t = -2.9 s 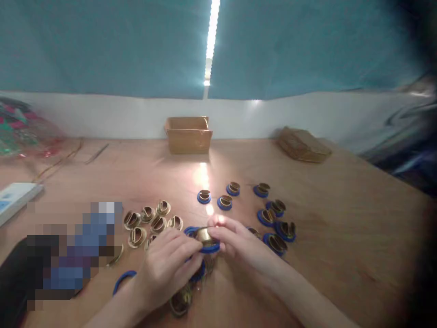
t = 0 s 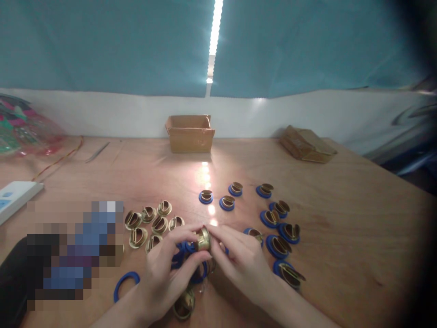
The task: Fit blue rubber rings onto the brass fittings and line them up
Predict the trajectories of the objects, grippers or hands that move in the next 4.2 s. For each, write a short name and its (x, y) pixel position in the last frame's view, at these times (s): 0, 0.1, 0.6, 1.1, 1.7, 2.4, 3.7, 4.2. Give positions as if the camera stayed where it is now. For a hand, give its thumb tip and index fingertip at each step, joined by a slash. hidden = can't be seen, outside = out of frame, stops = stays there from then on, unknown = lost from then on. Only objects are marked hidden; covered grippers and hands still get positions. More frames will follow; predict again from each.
brass fitting: (203, 240) (202, 239) (204, 245) (197, 237) (169, 206) (184, 213) (182, 207) (182, 207)
brass fitting: (227, 200) (227, 200) (227, 200) (227, 200) (227, 200) (227, 200) (202, 223) (207, 233)
blue rubber ring: (227, 205) (227, 205) (227, 205) (227, 205) (227, 205) (227, 205) (199, 218) (205, 226)
left hand: (200, 250)/(197, 240) (199, 248)/(194, 237) (201, 253)/(200, 240) (195, 240)/(193, 230) (171, 202)/(169, 198) (184, 213)/(192, 209) (206, 227)/(208, 218) (212, 249)/(217, 223)
right hand: (213, 239)/(199, 230) (212, 238)/(199, 231) (206, 246)/(216, 264) (214, 227)/(221, 255) (201, 246)/(213, 280) (223, 220)/(221, 229) (226, 245)/(207, 237) (222, 231)/(215, 221)

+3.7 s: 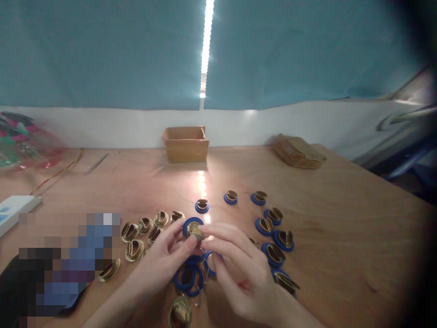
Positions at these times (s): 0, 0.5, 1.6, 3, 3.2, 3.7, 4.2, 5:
brass fitting: (196, 233) (201, 243) (205, 251) (197, 234) (197, 232) (205, 240) (218, 219) (203, 242)
blue rubber ring: (193, 228) (199, 236) (203, 243) (197, 239) (198, 241) (205, 247) (198, 233) (204, 220)
left hand: (200, 237)/(202, 227) (207, 260)/(211, 233) (205, 262)/(215, 237) (198, 247)/(204, 227) (194, 239)/(200, 221) (198, 240)/(194, 241) (195, 238)/(192, 243) (201, 243)/(208, 228)
right hand: (219, 254)/(200, 247) (216, 240)/(208, 231) (220, 241)/(214, 243) (216, 233)/(212, 231) (212, 231)/(205, 233) (211, 236)/(214, 246) (223, 216)/(225, 228) (205, 255)/(211, 263)

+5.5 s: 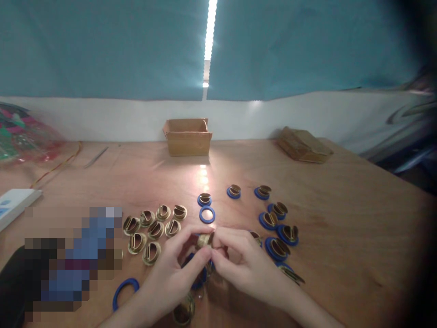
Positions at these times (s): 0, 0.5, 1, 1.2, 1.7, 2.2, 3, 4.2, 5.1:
brass fitting: (205, 242) (206, 244) (166, 202) (163, 191) (166, 193) stops
brass fitting: (204, 198) (204, 198) (204, 198) (204, 198) (204, 198) (208, 196) (201, 236) (204, 250) (206, 234)
blue rubber ring: (204, 201) (204, 201) (204, 201) (204, 201) (204, 201) (211, 200) (200, 227) (204, 244) (206, 237)
left hand: (210, 248)/(215, 233) (205, 239)/(211, 231) (175, 207)/(173, 196) (172, 193)/(171, 186) (190, 188)/(186, 188) (207, 190)/(206, 195) (201, 238)/(203, 228) (207, 253)/(200, 244) (192, 244)/(196, 234)
right hand: (213, 252)/(228, 263) (212, 256)/(232, 265) (214, 251)/(224, 262) (212, 251)/(223, 263) (212, 244)/(221, 258) (219, 224)/(219, 236) (205, 249)/(201, 229) (218, 248)/(207, 239) (215, 244)/(212, 231)

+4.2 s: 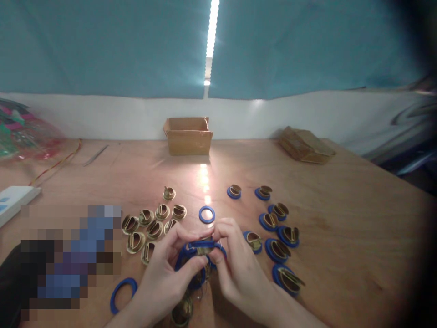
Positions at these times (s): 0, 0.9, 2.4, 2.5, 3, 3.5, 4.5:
brass fitting: (203, 251) (205, 235) (200, 233) (200, 232) (213, 217) (201, 232) (203, 239)
blue rubber ring: (203, 244) (205, 237) (200, 244) (200, 243) (204, 239) (218, 265) (218, 265)
left hand: (206, 253)/(199, 245) (191, 245)/(195, 235) (187, 247)/(192, 239) (187, 245)/(192, 238) (195, 245)/(201, 238) (195, 237)/(208, 237) (196, 245)/(199, 247)
right hand: (217, 249)/(206, 240) (214, 245)/(211, 232) (206, 246)/(208, 228) (204, 247)/(203, 234) (221, 213)/(221, 223) (211, 245)/(207, 245) (214, 236)/(205, 231)

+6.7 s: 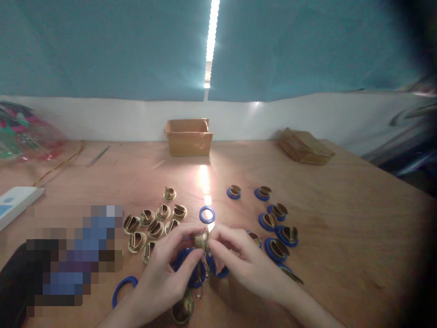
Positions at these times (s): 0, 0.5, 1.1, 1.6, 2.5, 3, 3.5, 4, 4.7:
brass fitting: (202, 241) (201, 247) (181, 227) (187, 218) stops
brass fitting: (253, 239) (253, 239) (252, 239) (251, 240) (214, 239) (209, 237) (206, 242) (206, 246) (209, 247)
blue rubber ring: (254, 242) (254, 242) (251, 243) (250, 244) (211, 237) (205, 232) (204, 237) (203, 240) (208, 246)
left hand: (199, 250)/(206, 231) (204, 259)/(212, 237) (189, 233)/(185, 218) (187, 223)/(192, 211) (218, 250)/(220, 236) (207, 247)/(210, 226) (203, 249)/(209, 230) (203, 252)/(211, 237) (202, 254)/(212, 235)
right hand: (208, 240)/(214, 262) (207, 245)/(218, 268) (212, 235)/(226, 255) (255, 241)/(265, 245) (221, 234)/(219, 240) (216, 241)/(210, 229) (218, 243)/(213, 232) (219, 245)/(210, 238) (220, 246)/(212, 233)

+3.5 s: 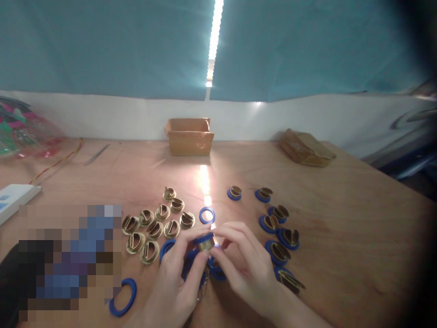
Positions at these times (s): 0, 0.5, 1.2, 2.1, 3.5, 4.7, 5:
blue rubber ring: (204, 239) (203, 243) (208, 248) (209, 240) (211, 243) (206, 248) (203, 247)
left hand: (203, 251)/(209, 232) (203, 254)/(211, 239) (202, 256)/(213, 237) (195, 249)/(197, 238) (200, 251)/(202, 247) (187, 246)/(195, 249) (189, 246)/(196, 245)
right hand: (219, 246)/(213, 234) (219, 247)/(211, 240) (220, 248)/(213, 235) (221, 246)/(219, 236) (224, 243)/(217, 238) (216, 247)/(215, 246) (211, 250)/(208, 251)

